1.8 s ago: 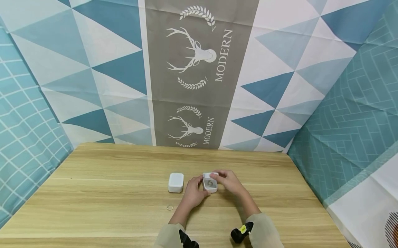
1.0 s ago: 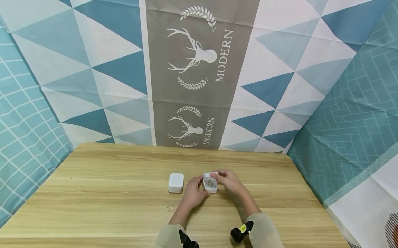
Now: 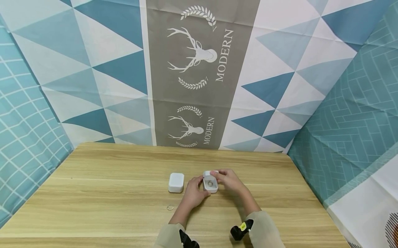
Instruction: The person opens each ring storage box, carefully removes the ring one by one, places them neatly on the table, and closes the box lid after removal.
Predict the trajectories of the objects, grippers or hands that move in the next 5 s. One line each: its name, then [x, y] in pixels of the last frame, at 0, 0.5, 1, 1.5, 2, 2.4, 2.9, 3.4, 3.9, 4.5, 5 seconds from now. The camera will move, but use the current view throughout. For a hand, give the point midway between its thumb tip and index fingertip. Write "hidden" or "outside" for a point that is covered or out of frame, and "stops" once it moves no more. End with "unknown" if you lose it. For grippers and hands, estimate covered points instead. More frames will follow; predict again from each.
right hand: [208, 174] [208, 174] [208, 172] [208, 172] [209, 171] [213, 172] [215, 172] [217, 176] [216, 178] [212, 182] [209, 184]

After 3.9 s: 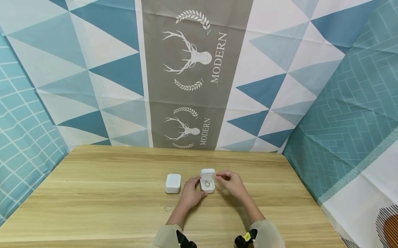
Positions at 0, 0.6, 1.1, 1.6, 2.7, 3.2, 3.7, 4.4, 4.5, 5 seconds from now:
right hand: [213, 178] [209, 182] [206, 184] [205, 184] [204, 184] [204, 184] [204, 185] [206, 184] stops

